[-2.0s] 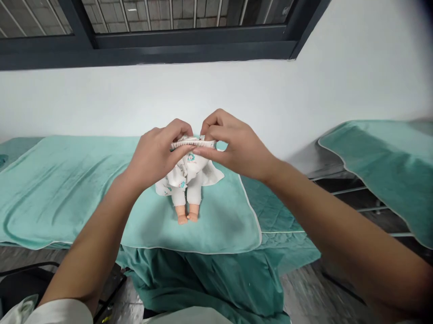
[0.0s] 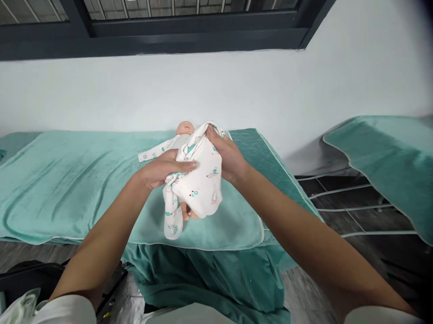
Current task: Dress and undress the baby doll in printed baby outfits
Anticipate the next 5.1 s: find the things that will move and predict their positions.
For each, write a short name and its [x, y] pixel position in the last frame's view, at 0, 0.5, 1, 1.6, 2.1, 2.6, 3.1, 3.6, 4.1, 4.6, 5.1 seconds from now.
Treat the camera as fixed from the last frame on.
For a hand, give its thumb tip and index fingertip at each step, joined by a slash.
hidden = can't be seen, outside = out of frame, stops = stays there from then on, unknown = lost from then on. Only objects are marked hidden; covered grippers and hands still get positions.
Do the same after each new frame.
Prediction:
white printed baby pants: [195, 177] [193, 172] [193, 171] [188, 209] [191, 222] [190, 212] [193, 203] [194, 183] [185, 183] [188, 180] [189, 185]
left hand: [196, 161]/[199, 160] [190, 164]/[197, 158] [189, 151]/[196, 150] [202, 198]/[202, 199] [197, 207]/[195, 208] [195, 213]/[199, 201] [197, 197]/[199, 191] [189, 172]/[194, 167] [185, 174]/[184, 172] [184, 165]/[184, 166] [189, 172]/[187, 172]

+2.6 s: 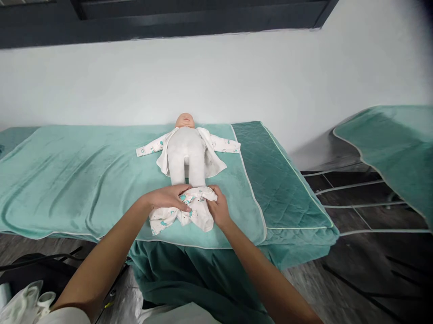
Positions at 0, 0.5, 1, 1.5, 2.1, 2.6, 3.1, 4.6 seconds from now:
white printed baby pants: [188, 210] [191, 201] [192, 180] [183, 179] [186, 177] [187, 181] [183, 181] [193, 212]
left hand: [192, 212]/[197, 199] [195, 195]/[197, 188] [187, 168]/[192, 163] [182, 170]/[181, 168] [181, 160]/[182, 161] [187, 168]/[186, 168] [176, 158]/[178, 163] [177, 217]/[176, 209]
right hand: [205, 194]/[204, 192] [209, 190]/[210, 191] [209, 167]/[209, 166] [187, 174]/[183, 165] [188, 155]/[188, 156] [186, 162]/[183, 160] [185, 173]/[182, 172] [183, 195]/[187, 192]

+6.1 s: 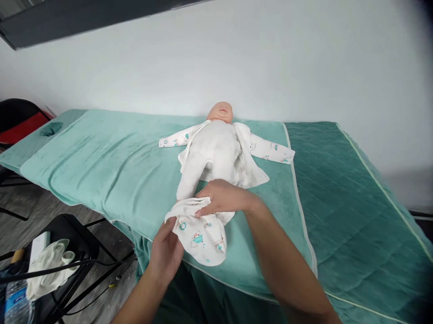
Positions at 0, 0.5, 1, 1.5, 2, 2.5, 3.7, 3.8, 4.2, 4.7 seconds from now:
white printed baby pants: [201, 229] [201, 233] [202, 237] [198, 232] [194, 216] [193, 200] [197, 195] stops
left hand: [176, 214]/[181, 204] [178, 223]/[183, 210] [180, 231]/[183, 217] [175, 221]/[175, 223] [175, 197]/[174, 202] [182, 171]/[182, 175] [184, 215]/[181, 208] [183, 215]/[184, 206] [179, 191]/[177, 178] [179, 170]/[180, 170]
right hand: [195, 215]/[210, 210] [194, 217]/[198, 216] [197, 228]/[209, 223] [190, 214]/[199, 214] [190, 197]/[195, 202] [196, 187]/[196, 189] [197, 182]/[196, 184] [198, 181]/[197, 183] [203, 178]/[202, 177] [195, 191]/[203, 187]

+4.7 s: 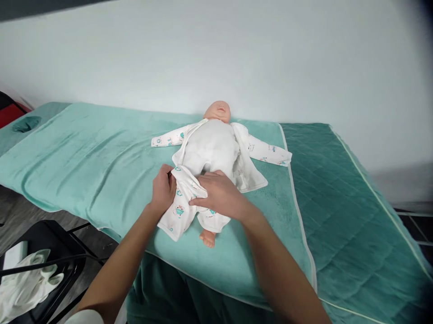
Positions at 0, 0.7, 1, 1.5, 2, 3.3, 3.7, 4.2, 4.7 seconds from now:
white printed baby pants: [191, 203] [196, 201] [195, 203] [196, 201] [198, 197] [201, 200] stops
left hand: [174, 175]/[175, 175] [176, 209]/[176, 217] [176, 208]/[176, 210] [176, 207]/[176, 203] [176, 195]/[178, 195] [182, 148]/[181, 149] [165, 140]/[166, 145] [159, 149]/[157, 152] [160, 150]/[159, 150]
right hand: [191, 198]/[200, 193] [200, 179]/[204, 183] [192, 205]/[194, 186] [199, 197]/[195, 193] [200, 186]/[201, 186] [211, 170]/[219, 179] [213, 165]/[220, 178] [219, 167]/[228, 180] [249, 160]/[253, 166]

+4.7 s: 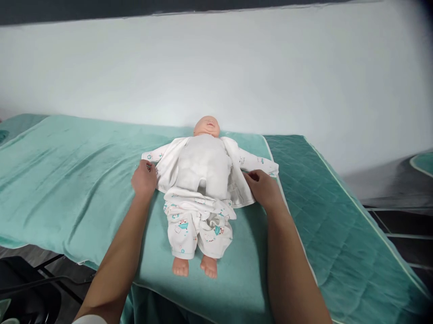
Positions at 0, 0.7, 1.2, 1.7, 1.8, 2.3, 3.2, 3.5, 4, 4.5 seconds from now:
white printed baby pants: [199, 221] [199, 221] [199, 221] [199, 221] [200, 225] [197, 233] [199, 220] [199, 222] [200, 218] [200, 207]
left hand: [152, 166]/[151, 165] [150, 168]/[151, 166] [159, 166]/[159, 164] [182, 186]/[179, 187] [183, 196]/[182, 193] [178, 213]/[178, 208] [182, 184]/[178, 192] [190, 194]/[192, 190] [183, 186]/[178, 191] [173, 165]/[170, 171]
right hand: [242, 174]/[246, 179] [233, 174]/[241, 172] [257, 176]/[260, 169] [220, 185]/[220, 189] [208, 195]/[211, 200] [202, 225]/[214, 221] [212, 185]/[223, 192] [207, 188]/[217, 193] [218, 179]/[226, 187] [235, 166]/[238, 174]

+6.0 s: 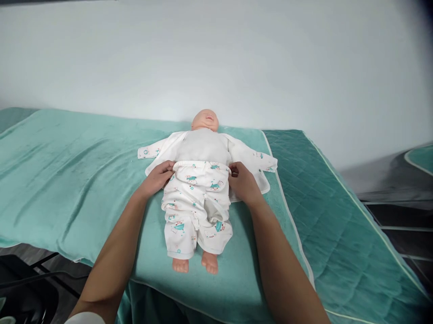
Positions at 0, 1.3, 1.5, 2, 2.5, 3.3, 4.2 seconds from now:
left hand: [175, 173]/[178, 172] [186, 164]/[186, 160] [188, 167]/[188, 161] [190, 172]/[193, 163] [189, 162]/[190, 161] [178, 162]/[175, 158] [189, 161]/[188, 163]
right hand: [225, 173]/[227, 170] [220, 170]/[226, 167] [220, 171]/[226, 169] [216, 173]/[222, 165] [216, 171]/[215, 160] [224, 167]/[227, 164] [214, 166]/[220, 172]

